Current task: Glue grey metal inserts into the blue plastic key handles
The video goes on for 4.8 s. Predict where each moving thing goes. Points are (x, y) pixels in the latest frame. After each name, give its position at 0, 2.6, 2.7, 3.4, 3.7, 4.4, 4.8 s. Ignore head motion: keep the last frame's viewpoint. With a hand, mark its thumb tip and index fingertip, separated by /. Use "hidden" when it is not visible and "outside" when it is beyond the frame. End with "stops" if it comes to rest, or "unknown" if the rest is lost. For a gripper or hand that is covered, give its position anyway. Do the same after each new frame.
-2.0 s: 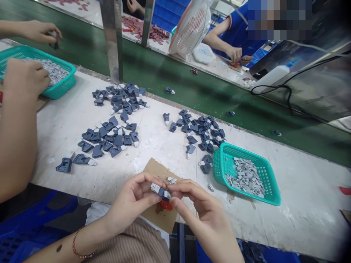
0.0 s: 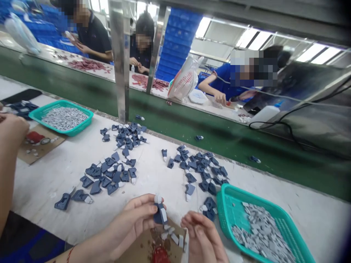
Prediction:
blue plastic key handle: hidden (146, 162) (145, 163) (145, 170) (145, 174) (140, 200) (147, 180)
blue plastic key handle: (255, 159) (255, 159) (255, 159) (255, 159) (255, 159) (255, 159) (178, 133)
small grey metal insert: hidden hidden hidden hidden (245, 230) (206, 258) (210, 261)
left hand: (160, 205)/(160, 198) (142, 159)/(149, 154) (143, 160)/(149, 158) (144, 176)/(147, 174) (147, 177)/(145, 176) (149, 190)/(150, 195) (177, 135)/(174, 131)
right hand: (195, 225)/(189, 216) (236, 262)/outside outside (244, 228)/(244, 228) (242, 227)/(242, 229) (210, 259)/(210, 262) unknown

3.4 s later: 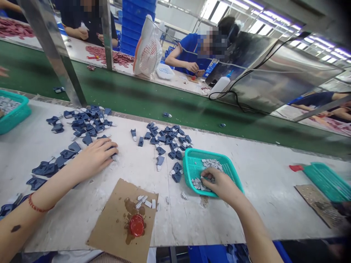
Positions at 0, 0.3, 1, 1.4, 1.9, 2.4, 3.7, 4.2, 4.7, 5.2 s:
blue plastic key handle: (113, 153) (113, 156) (108, 182) (114, 160) (120, 139) (125, 123) (98, 218) (98, 218) (94, 211) (111, 209)
blue plastic key handle: (167, 115) (167, 115) (167, 115) (144, 109) (141, 113) (135, 132) stops
small grey metal insert: hidden (201, 178) (175, 207) (178, 208) (182, 209) (184, 205) (171, 210) (134, 224) stops
left hand: (113, 158)/(117, 156) (115, 158)/(115, 158) (116, 169)/(119, 174) (144, 111)/(141, 108) (142, 118)/(140, 115) (134, 127)/(132, 124) (107, 206)/(108, 206) (104, 209)/(111, 205) (101, 209)/(110, 207) (114, 210)/(119, 203)
right hand: (202, 177)/(202, 177) (199, 176)/(200, 178) (177, 207)/(178, 209) unknown

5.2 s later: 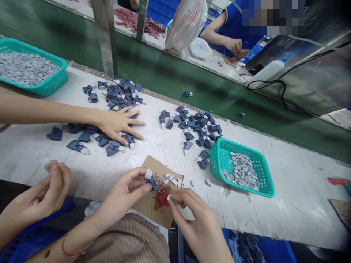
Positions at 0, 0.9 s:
blue plastic key handle: (151, 181) (161, 186)
small grey metal insert: (169, 198) (168, 189)
left hand: (154, 182)/(157, 177) (164, 189)/(168, 181)
right hand: (175, 200)/(171, 205) (172, 191)/(168, 192)

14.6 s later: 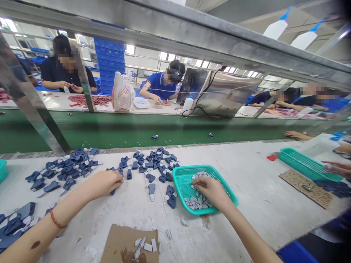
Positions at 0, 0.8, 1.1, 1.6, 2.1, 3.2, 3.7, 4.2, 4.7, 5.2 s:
blue plastic key handle: (114, 189) (111, 192) (117, 217) (113, 247) (111, 247) outside outside outside outside outside
small grey metal insert: hidden hidden (191, 183) (190, 181) (188, 180) outside outside outside outside (115, 262)
left hand: (120, 181)/(118, 187) (109, 194)/(115, 191) (113, 223)/(122, 210) (111, 250)/(116, 241) (112, 243)/(116, 235) outside/(98, 260) outside outside outside outside/(114, 259)
right hand: (192, 183)/(192, 184) (194, 185)/(188, 187) (191, 181)/(189, 184) (192, 180)/(190, 180) (188, 181)/(190, 182) outside outside outside outside/(115, 260) (111, 247)/(107, 239)

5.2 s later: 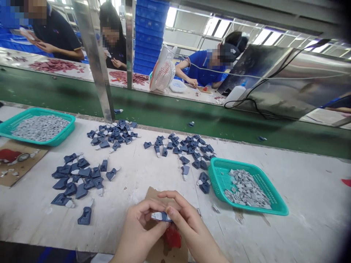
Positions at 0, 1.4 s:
left hand: (171, 219)/(167, 214) (109, 98)/(105, 98)

